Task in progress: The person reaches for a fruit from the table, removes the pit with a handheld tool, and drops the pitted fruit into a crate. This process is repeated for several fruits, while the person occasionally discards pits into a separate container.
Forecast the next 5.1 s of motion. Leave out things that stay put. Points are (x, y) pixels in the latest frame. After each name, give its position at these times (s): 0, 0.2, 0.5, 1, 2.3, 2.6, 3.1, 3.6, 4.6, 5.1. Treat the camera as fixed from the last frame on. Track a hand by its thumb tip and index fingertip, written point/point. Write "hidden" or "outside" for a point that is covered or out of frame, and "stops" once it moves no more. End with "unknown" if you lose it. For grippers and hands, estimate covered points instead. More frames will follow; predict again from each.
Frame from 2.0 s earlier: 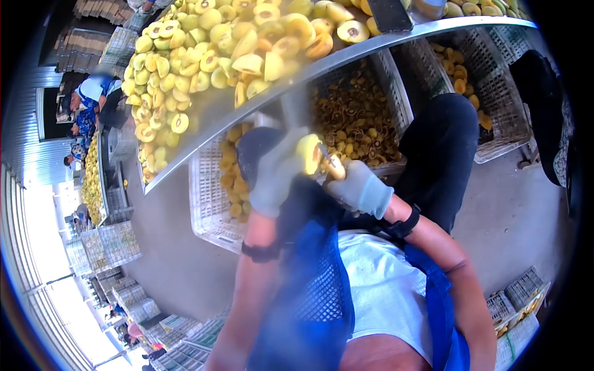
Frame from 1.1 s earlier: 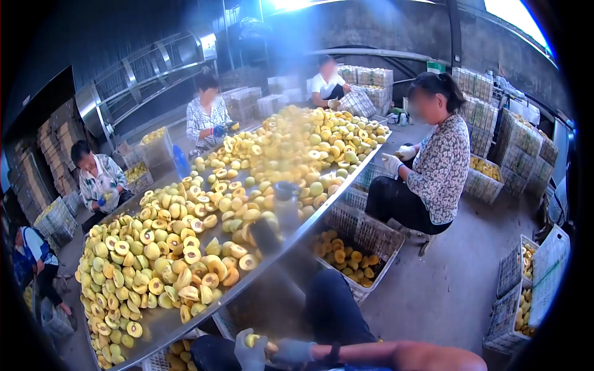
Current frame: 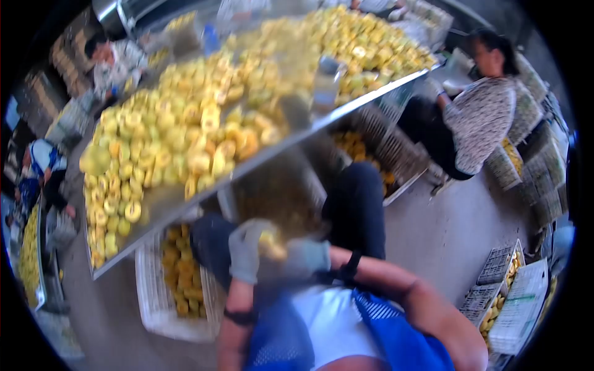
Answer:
wooden-handled pitting tool: (278, 251) (282, 248) (282, 242) (281, 229) (274, 235) (273, 238) (272, 244) stops
yellow peach half: (267, 241) (272, 236) (276, 224) hidden hidden hidden hidden hidden hidden hidden
yellow peach half: (190, 188) (190, 188) (190, 188) (190, 188) (253, 227) (255, 231) (258, 230) (267, 229) (268, 235) (253, 228)
left hand: (257, 224)/(267, 227) (270, 220)/(279, 226) (267, 207)/(281, 211) (183, 208)/(170, 203) (235, 214)/(254, 207) (239, 216)/(260, 212) (252, 215)/(255, 207) (265, 214)/(272, 217) (270, 213)/(278, 225) (250, 203)/(259, 213)
right hand: (280, 262)/(282, 267) (285, 269)/(287, 271) (285, 263)/(290, 264) (277, 250)/(281, 252) (270, 247)/(269, 244) (270, 247)/(269, 245) (276, 259)/(278, 259) (278, 264)/(281, 264) (276, 267)/(281, 266) (274, 260)/(275, 258)

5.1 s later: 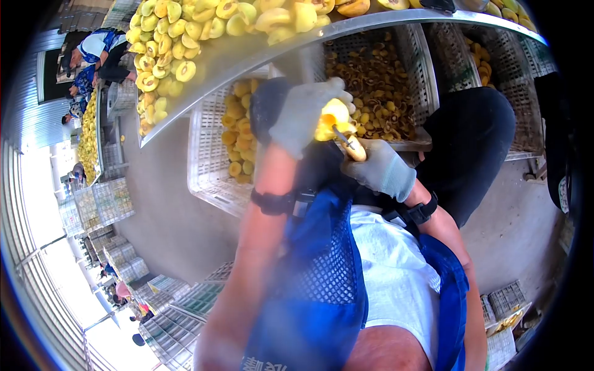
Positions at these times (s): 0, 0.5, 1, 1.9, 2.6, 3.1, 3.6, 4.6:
wooden-handled pitting tool: (352, 147) (360, 135) (362, 124) (369, 123) (369, 128) (372, 132) (363, 139) (369, 128)
yellow peach half: (333, 120) (223, 105) hidden hidden hidden hidden hidden hidden
yellow peach half: (274, 19) (274, 19) (272, 15) (351, 94) (353, 100) (359, 103) (358, 113) (270, 95)
left hand: (338, 84)/(349, 100) (214, 78)/(202, 74) (273, 23)/(258, 11) (347, 102)/(333, 83) (370, 116)/(346, 79) (373, 113)/(355, 82) (365, 104)/(363, 96) (254, 78)/(263, 73)
right hand: (346, 166)/(349, 164) (347, 155)/(351, 153) (347, 146)/(348, 140) (353, 134)/(358, 128) (355, 139)/(359, 133) (355, 140)/(359, 131) (351, 162)/(354, 162) (351, 155)/(354, 159)

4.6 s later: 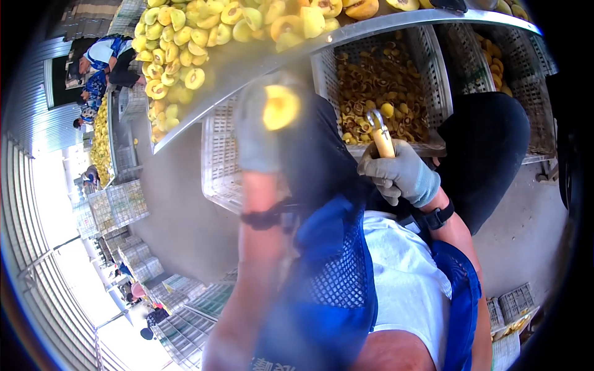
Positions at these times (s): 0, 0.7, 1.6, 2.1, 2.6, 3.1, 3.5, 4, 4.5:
wooden-handled pitting tool: (381, 139) (378, 136) (400, 122) (403, 123) (380, 138) (390, 125) stops
yellow peach half: (290, 42) (277, 37) (366, 117) (371, 123) (355, 125) (365, 134) (367, 145) stops
left hand: (262, 89)/(272, 83) (269, 34)/(261, 26) (367, 126)/(356, 103) (366, 141)/(353, 97) (336, 123)/(344, 99) (369, 146)/(359, 114) (379, 160)/(369, 123) (375, 160)/(368, 124) (373, 157)/(366, 122)
right hand: (363, 167)/(366, 171) (361, 161)/(367, 159) (371, 141)/(377, 139) (381, 135)/(385, 153) (365, 155)/(367, 143) (378, 140)/(373, 136) (376, 136)/(374, 137) (378, 143)/(372, 144) (378, 141)/(375, 143)

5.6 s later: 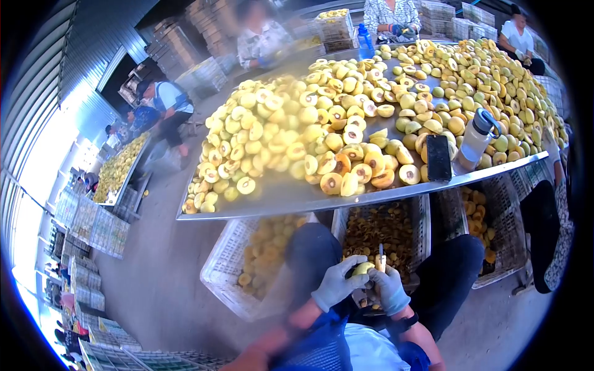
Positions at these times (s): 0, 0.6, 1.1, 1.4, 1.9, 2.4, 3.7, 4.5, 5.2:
wooden-handled pitting tool: (381, 262) (377, 266) (364, 277) (361, 284) (359, 283) (360, 286) (357, 286) (368, 274) (370, 272)
yellow peach half: (363, 270) (351, 261) (351, 264) (350, 269) (355, 268) (360, 271) (358, 273) (361, 266) (265, 259)
left hand: (367, 278)/(363, 259) (357, 265)/(348, 243) (363, 276)/(351, 243) (363, 277)/(356, 255) (353, 262)/(358, 256) (364, 258)/(368, 266) (360, 259)/(362, 260) (358, 251)/(360, 254) (263, 250)/(263, 242)
right hand: (371, 272)/(368, 275) (365, 276)/(364, 272) (356, 285)/(361, 280) (354, 292)/(355, 289) (351, 298)/(351, 293) (354, 302)/(353, 302) (355, 303)/(354, 304) (358, 285)/(360, 291) (362, 284)/(359, 288)

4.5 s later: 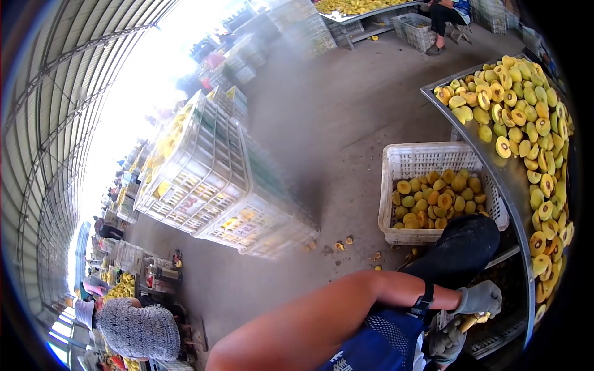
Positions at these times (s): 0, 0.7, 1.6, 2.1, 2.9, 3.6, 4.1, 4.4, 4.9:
wooden-handled pitting tool: (469, 323) (477, 328) (482, 329) (489, 335) (486, 341) (485, 331) (481, 333) (479, 335) (475, 331)
yellow peach half: (482, 317) (482, 232) hidden hidden hidden hidden hidden hidden hidden
yellow peach half: (541, 265) (541, 265) (540, 263) (529, 276) (483, 324) (480, 320) (469, 327) (469, 326) (481, 306)
left hand: (495, 308)/(492, 311) (489, 225)/(494, 220) (538, 271)/(546, 252) (522, 281)/(537, 267) (477, 333)/(495, 313) (469, 339)/(495, 316) (462, 337)/(486, 331) (463, 338)/(484, 332) (474, 318)/(493, 299)
right hand: (458, 319)/(452, 322) (466, 327)/(462, 326) (473, 324)/(469, 320) (489, 328)/(482, 321) (482, 339)/(476, 333) (481, 332)/(474, 325) (476, 328)/(468, 325) (474, 330)/(466, 327) (470, 325)/(473, 321)

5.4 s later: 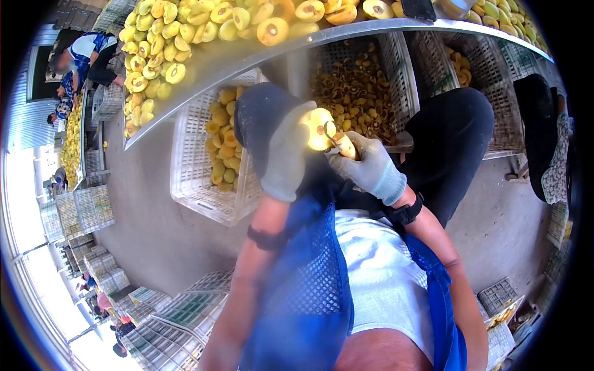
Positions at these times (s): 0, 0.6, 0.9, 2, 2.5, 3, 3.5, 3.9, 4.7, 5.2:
wooden-handled pitting tool: (343, 144) (345, 156) (344, 160) (340, 149) (342, 145) (344, 159) (344, 154) (342, 151) (347, 147) (344, 158)
left hand: (306, 127)/(314, 108) (347, 146)/(329, 117) (348, 151)/(334, 125) (336, 139)/(311, 109) (338, 141)/(313, 108) (343, 146)/(330, 122) (343, 142)/(328, 114) (333, 134)/(328, 112) (331, 133)/(314, 110) (343, 145)/(330, 120)
right hand: (333, 160)/(333, 146) (335, 164)/(331, 156) (333, 171)/(327, 163) (331, 157)/(340, 150) (334, 155)/(341, 146) (334, 176)/(329, 168) (329, 175)/(330, 171) (329, 167)/(329, 158) (334, 157)/(338, 151) (332, 169)/(333, 157)

